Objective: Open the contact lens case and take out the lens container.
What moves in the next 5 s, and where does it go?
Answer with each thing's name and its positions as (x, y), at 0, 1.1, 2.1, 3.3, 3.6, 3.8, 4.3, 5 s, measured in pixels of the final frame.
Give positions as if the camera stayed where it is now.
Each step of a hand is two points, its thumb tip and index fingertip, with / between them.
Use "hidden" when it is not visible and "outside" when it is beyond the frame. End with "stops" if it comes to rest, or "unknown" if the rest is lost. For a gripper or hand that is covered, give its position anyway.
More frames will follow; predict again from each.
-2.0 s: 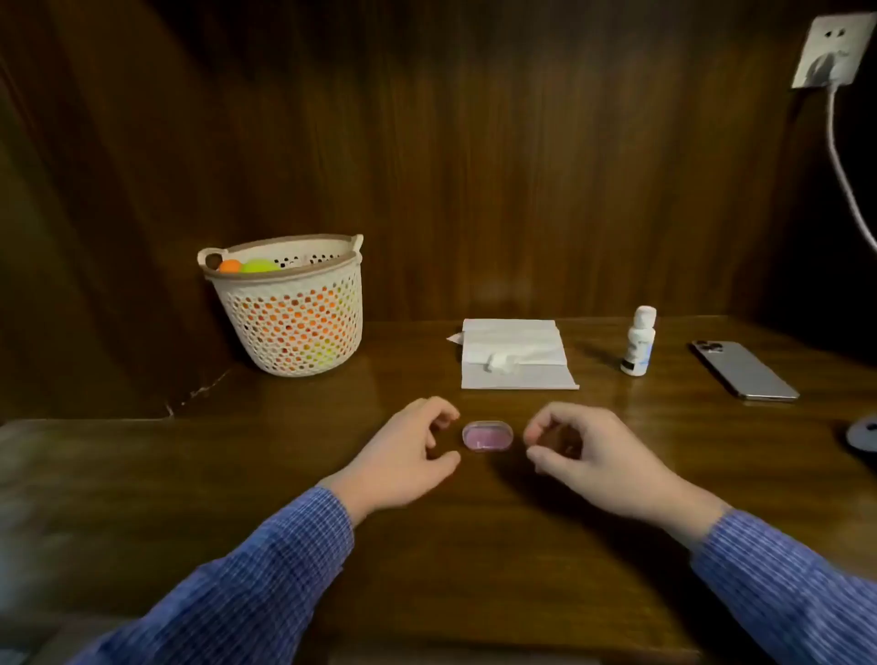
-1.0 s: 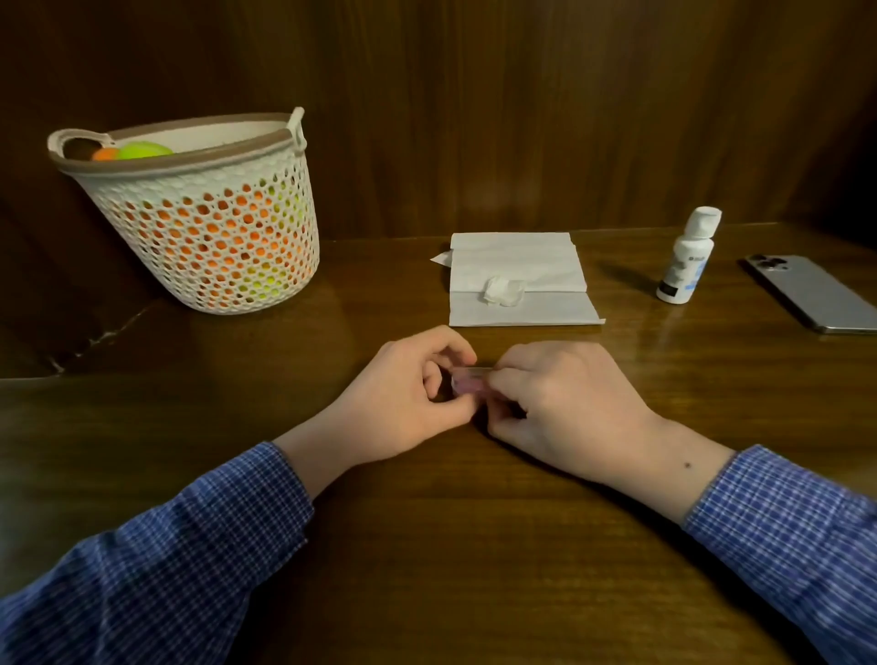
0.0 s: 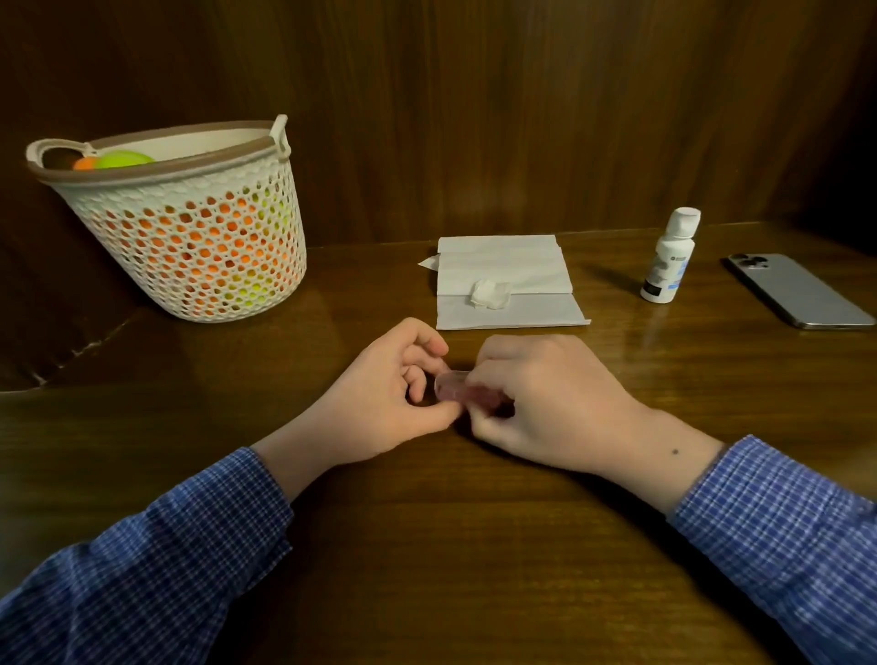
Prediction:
clear plastic hinged case: (463, 387) (482, 386) (478, 381) (477, 390) (477, 392) (479, 392) (477, 392) (476, 385)
translucent two-well lens container: (465, 392) (484, 399) (481, 398) (499, 442) stops
pink round screw cap: (492, 400) (492, 400) (494, 396) (516, 441) (516, 441) (516, 441) (516, 441) (512, 434)
pink round screw cap: (452, 391) (469, 399) (465, 397) (483, 437) stops
left hand: (462, 409)/(452, 354) (480, 413)/(451, 340) (481, 417)/(459, 335) (470, 409)/(465, 363) (471, 410)/(472, 382) (463, 392)/(472, 382) (461, 391)/(472, 382) (493, 452)/(499, 441)
right hand: (458, 403)/(467, 403) (504, 341)/(499, 318) (487, 399)/(488, 391) (513, 363)/(518, 367) (499, 381)/(492, 382) (499, 384)/(490, 382) (497, 387)/(489, 385) (493, 466)/(508, 443)

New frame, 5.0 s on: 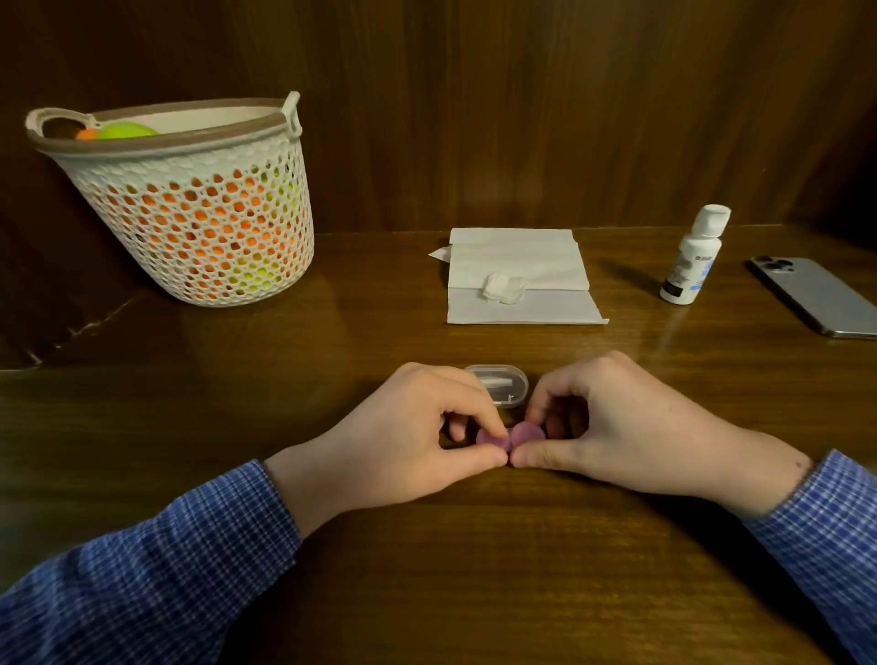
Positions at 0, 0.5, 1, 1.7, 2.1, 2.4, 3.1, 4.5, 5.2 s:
pink round screw cap: (526, 435) (524, 437) (527, 440) (521, 431) (520, 433) (520, 432) (522, 431) (553, 411) hidden
pink round screw cap: (491, 439) hidden hidden hidden hidden hidden hidden (489, 439) (520, 445)
left hand: (507, 454)/(513, 442) (504, 453)/(516, 438) (503, 450)/(516, 437) (497, 445)/(511, 433) (497, 445)/(508, 434) (496, 445)/(510, 431) (496, 444)/(509, 430) (462, 431)/(505, 386) (504, 444)/(509, 380)
right hand: (508, 469)/(523, 445) (500, 461)/(518, 447) (508, 461)/(509, 444) (505, 454)/(499, 394) (506, 453)/(498, 395) (506, 458)/(496, 396) (510, 457)/(496, 387) (541, 446)/(536, 386) (529, 436)/(516, 395)

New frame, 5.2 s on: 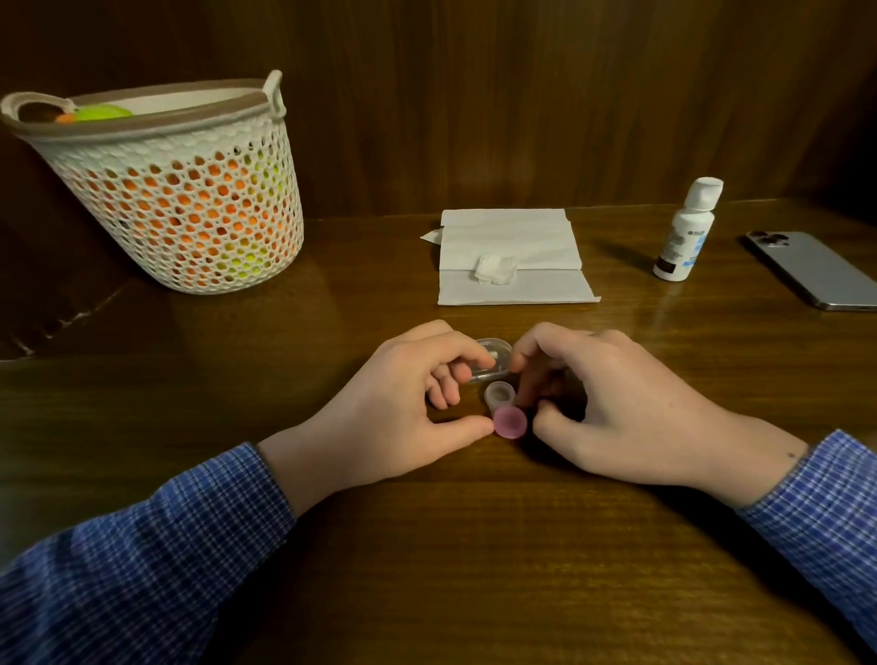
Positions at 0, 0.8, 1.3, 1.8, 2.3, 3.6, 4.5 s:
pink round screw cap: (510, 422) (515, 418) (514, 414) (514, 412) (514, 418) (515, 419) (559, 358)
right hand: (517, 413)/(504, 373) (504, 439)/(483, 377) (489, 438)/(500, 423) (490, 437)/(504, 425) (500, 436)/(486, 423) (502, 438)/(481, 396) (554, 373)/(531, 343)

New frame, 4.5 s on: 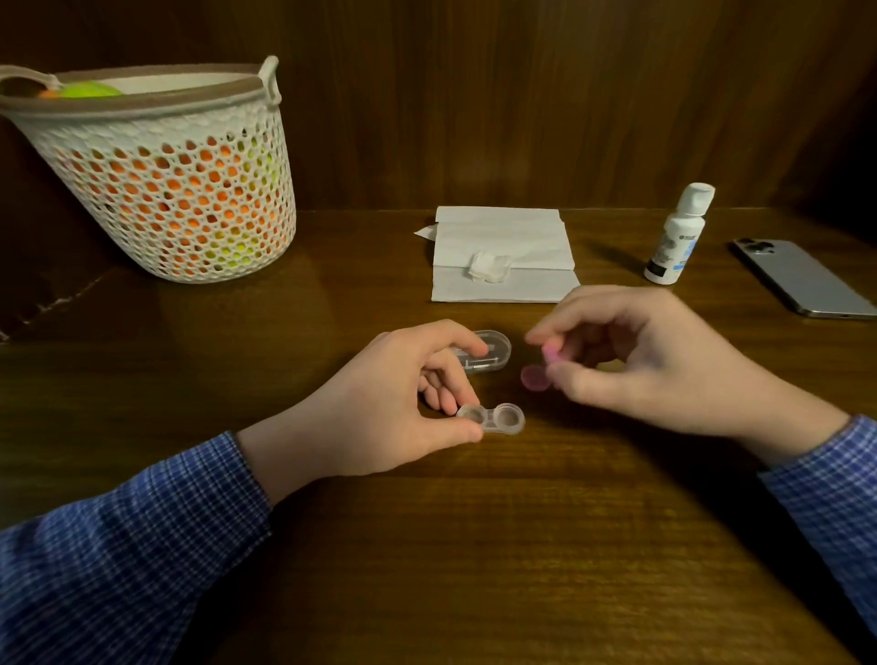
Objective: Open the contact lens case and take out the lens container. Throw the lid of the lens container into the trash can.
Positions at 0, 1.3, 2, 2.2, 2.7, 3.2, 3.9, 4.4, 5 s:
translucent two-well lens container: (491, 418) (496, 421) (276, 500) outside hidden hidden outside outside outside
pink round screw cap: (554, 355) hidden hidden (560, 383) stops
left hand: (488, 426)/(494, 343) (491, 427)/(501, 339) (280, 536)/(224, 366) outside unknown
right hand: (548, 370)/(525, 341) (502, 442)/(486, 344) (288, 531)/(268, 329) outside unknown

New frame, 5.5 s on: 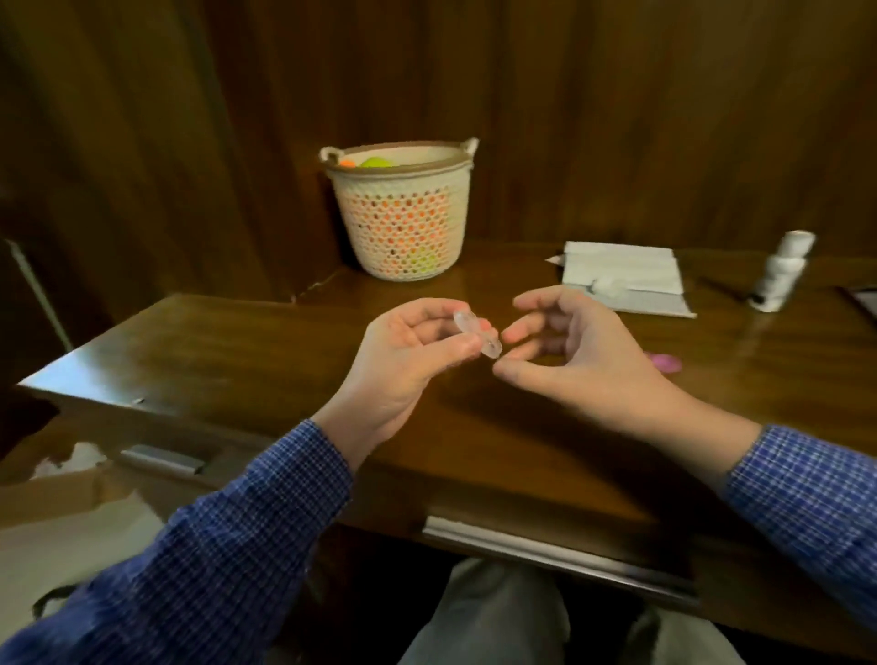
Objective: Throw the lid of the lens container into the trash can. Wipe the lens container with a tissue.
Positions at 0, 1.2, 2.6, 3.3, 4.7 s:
translucent two-well lens container: (477, 333) (641, 383) (639, 384) (639, 384) (639, 357)
small folded white tissue: (608, 287) (608, 287) (604, 293) (658, 331) (675, 355)
left hand: (478, 339)/(472, 308) (628, 392)/(631, 326) (567, 312)/(574, 301) (641, 337)/(650, 318) (641, 379)/(655, 362)
right hand: (494, 371)/(508, 304) (648, 396)/(645, 346) (607, 284)/(621, 281) (666, 325)/(662, 319) (647, 357)/(658, 366)

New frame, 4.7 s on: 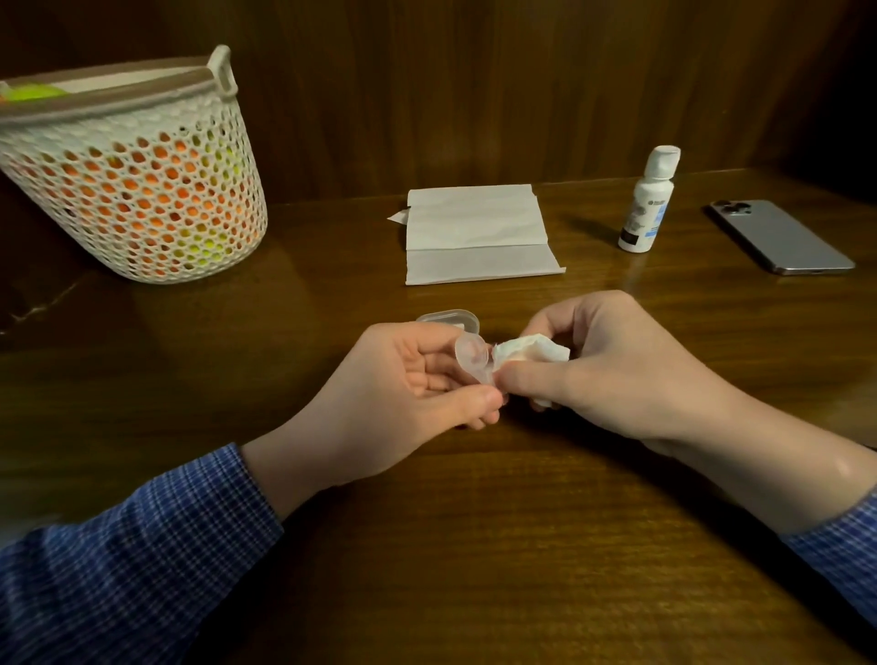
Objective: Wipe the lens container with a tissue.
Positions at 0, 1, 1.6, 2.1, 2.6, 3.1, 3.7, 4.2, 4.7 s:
translucent two-well lens container: (480, 369) (490, 359) (481, 343) (490, 385) (493, 368) (491, 356) (485, 360) (481, 358) (483, 369)
small folded white tissue: (529, 352) (533, 351) (530, 337) (527, 348) (527, 338) (529, 314) (526, 344) (523, 352) (529, 338)
left hand: (487, 401)/(503, 370) (496, 385)/(507, 377) (489, 374)/(498, 355) (482, 363)/(514, 365) (485, 375)/(492, 328) (487, 356)/(520, 331) (480, 375)/(492, 341) (487, 379)/(491, 329) (474, 344)/(500, 337)
right hand: (487, 372)/(505, 379) (500, 379)/(509, 372) (484, 360)/(499, 363) (495, 354)/(494, 345) (475, 354)/(475, 357) (497, 332)/(476, 333) (487, 369)/(505, 366) (478, 381)/(493, 375) (501, 350)/(503, 348)

